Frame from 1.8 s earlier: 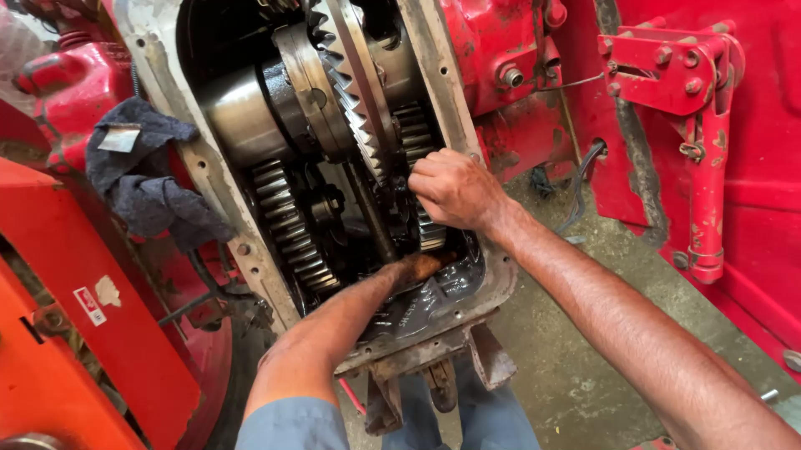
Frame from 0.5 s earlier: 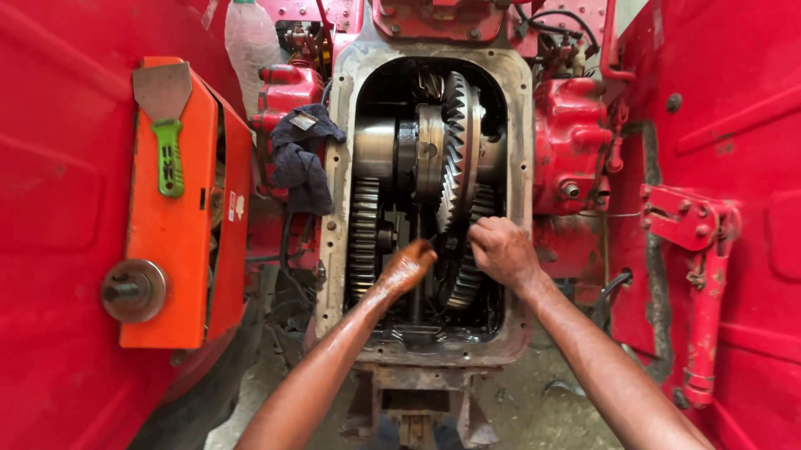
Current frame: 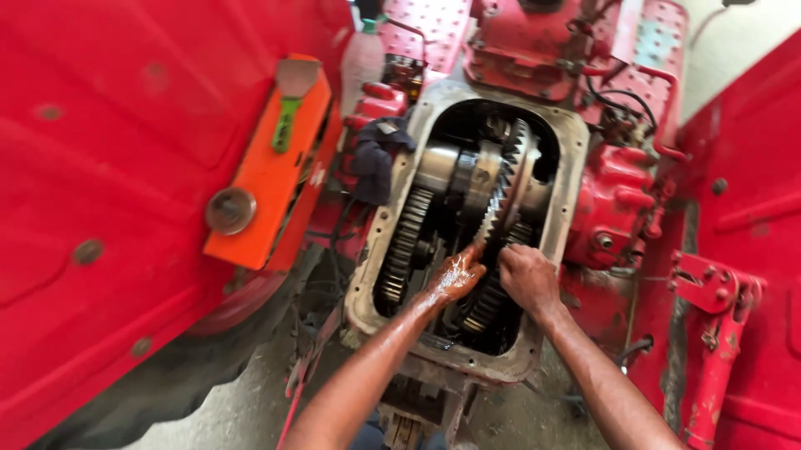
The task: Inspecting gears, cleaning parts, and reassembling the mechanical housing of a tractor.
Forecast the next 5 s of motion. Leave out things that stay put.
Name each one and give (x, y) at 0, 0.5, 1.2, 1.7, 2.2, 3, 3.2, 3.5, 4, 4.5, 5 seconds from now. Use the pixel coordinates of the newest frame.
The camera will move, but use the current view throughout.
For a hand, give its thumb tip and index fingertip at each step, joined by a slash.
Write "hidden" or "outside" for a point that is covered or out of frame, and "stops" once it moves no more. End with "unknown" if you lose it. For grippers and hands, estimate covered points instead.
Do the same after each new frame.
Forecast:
left hand: (479, 266)/(478, 239) (461, 241)/(471, 205) (457, 283)/(443, 260) (448, 298)/(426, 274) (426, 321)/(412, 287) (408, 248)/(441, 232) (408, 264)/(437, 249) (413, 268)/(440, 258) (416, 296)/(447, 284) (399, 315)/(430, 309) (431, 280)/(430, 246)
right hand: (504, 260)/(505, 261) (500, 260)/(500, 260) (496, 242)/(495, 243) (497, 238)/(495, 240) (499, 231)/(496, 233) (497, 228)/(498, 230) (499, 225)/(500, 226) (504, 223)/(504, 223) (505, 221)/(505, 223) (506, 228)/(506, 229) (507, 236)/(506, 236)

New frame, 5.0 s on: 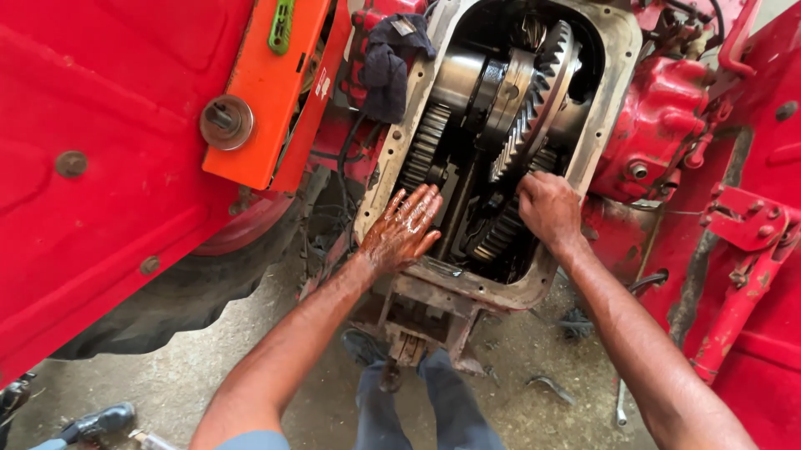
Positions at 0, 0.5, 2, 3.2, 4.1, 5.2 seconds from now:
dark blue cloth rag: (392, 63) (392, 63) (293, 186) (377, 222) (324, 188) (274, 167)
left hand: (436, 235)/(438, 197) (438, 238)/(440, 203) (372, 146)/(369, 128) (371, 277)/(367, 262) (279, 182)/(322, 162) (260, 124)/(293, 99)
right hand: (524, 190)/(523, 189) (527, 200)/(524, 200) (287, 235)/(283, 221) (409, 195)/(392, 209) (329, 157)/(339, 139) (270, 185)/(280, 156)

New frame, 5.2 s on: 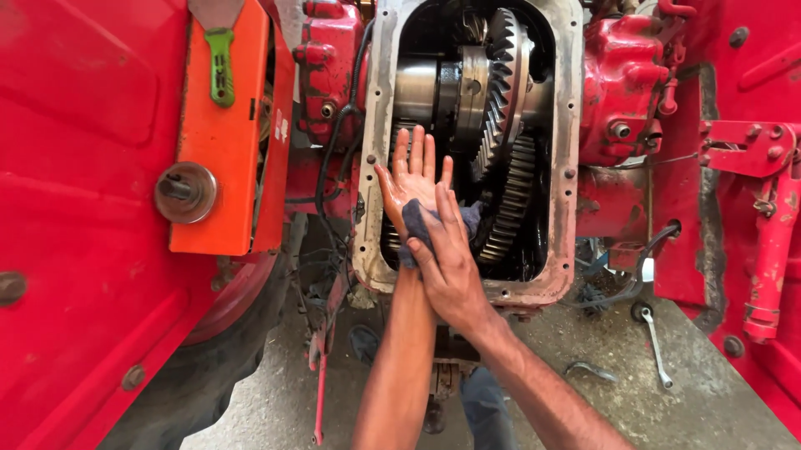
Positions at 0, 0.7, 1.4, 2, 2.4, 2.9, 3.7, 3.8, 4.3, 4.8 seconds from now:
dark blue cloth rag: (425, 225) (442, 283) (466, 300) (485, 254) (461, 248) (458, 312) (458, 260) (445, 267) (446, 243) (396, 335)
left hand: (376, 167)/(403, 133) (481, 258)/(444, 208) (460, 273)/(432, 219) (445, 274)/(447, 223) (417, 284)/(443, 229) (418, 270)/(478, 253) (507, 287)/(483, 240) (485, 255)/(443, 237) (476, 315)/(485, 283) (469, 245)/(451, 209)
right hand: (416, 242)/(420, 207) (448, 284)/(450, 242) (457, 311)/(457, 274) (488, 241)/(475, 222) (467, 254)/(478, 208) (449, 299)/(440, 312) (458, 266)/(462, 229) (448, 276)/(430, 246) (444, 252)/(436, 232) (419, 365)/(373, 337)

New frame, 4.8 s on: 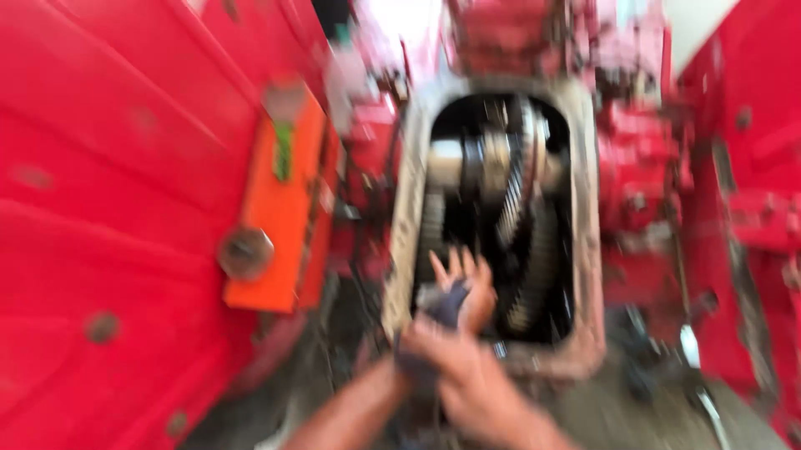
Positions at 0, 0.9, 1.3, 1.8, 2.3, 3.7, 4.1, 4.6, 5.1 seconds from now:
dark blue cloth rag: (434, 325) (478, 307) (510, 310) (539, 307) (510, 419) (464, 424) outside outside outside
left hand: (493, 291)/(477, 258) (503, 337)/(507, 321) (455, 289)/(491, 277) (539, 359)/(548, 320) (501, 439)/(480, 403) outside/(454, 431) outside/(448, 404) outside outside
right hand: (452, 354)/(416, 324) (483, 314)/(474, 301) (518, 297)/(490, 302) (549, 297)/(542, 269) (529, 396)/(511, 389) (458, 400)/(453, 391) outside outside/(590, 435) outside

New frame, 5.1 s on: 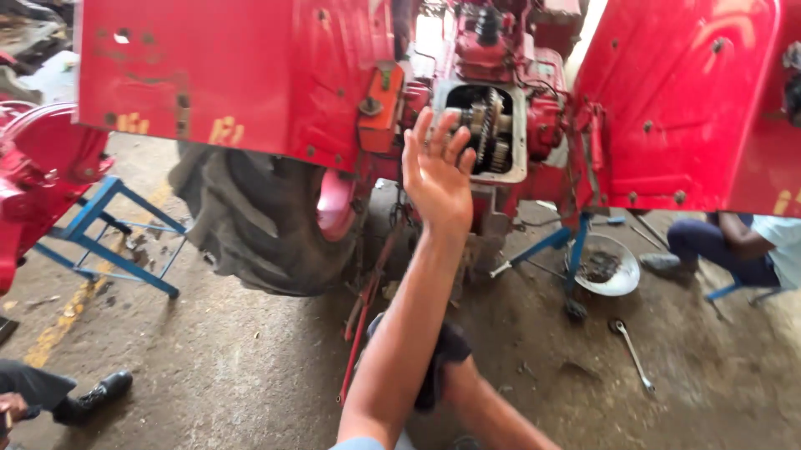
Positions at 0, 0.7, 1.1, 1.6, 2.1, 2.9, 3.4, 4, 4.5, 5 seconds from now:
dark blue cloth rag: (441, 356) outside outside (146, 368) (154, 355) outside outside outside outside outside
left hand: (404, 139)/(427, 110) outside outside (186, 400)/(190, 363) (167, 361)/(200, 344) outside outside outside outside outside
right hand: (434, 321)/(404, 317) outside outside (114, 342)/(92, 331) (161, 335)/(134, 307) outside outside outside outside outside

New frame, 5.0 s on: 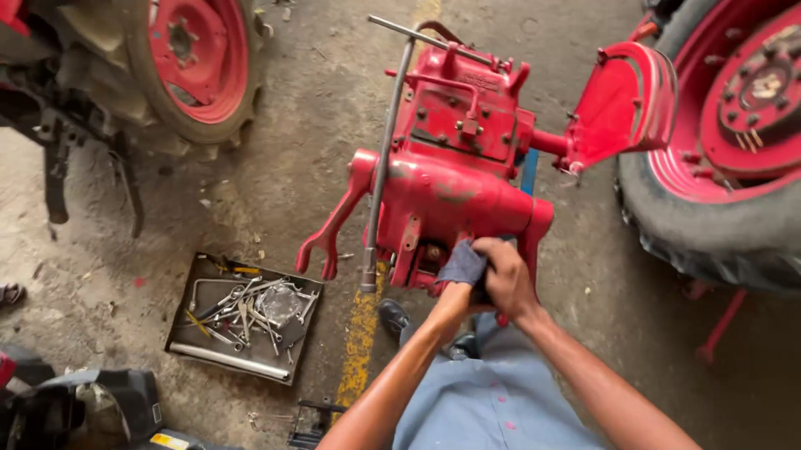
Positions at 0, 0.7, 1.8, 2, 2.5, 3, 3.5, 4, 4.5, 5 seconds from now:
dark blue cloth rag: (467, 265) (484, 226) (406, 271) (412, 275) (456, 260) (430, 258) (405, 256) (402, 241) (397, 253) (399, 238)
left hand: (468, 266)/(483, 268) (471, 268)/(467, 263) (393, 273)/(396, 272) (392, 277)/(392, 280) (397, 280)/(400, 281) (392, 273)/(397, 274) (386, 265)/(388, 262) (384, 265)/(387, 262) (385, 271)/(390, 272) (382, 270)/(388, 270)
right hand: (486, 261)/(476, 247) (491, 247)/(482, 233) (421, 273)/(413, 269) (423, 277)/(422, 286) (468, 260)/(463, 261) (445, 258)/(445, 258) (414, 264)/(418, 259) (407, 247)/(410, 248) (408, 253)/(410, 247) (416, 240)/(426, 229)

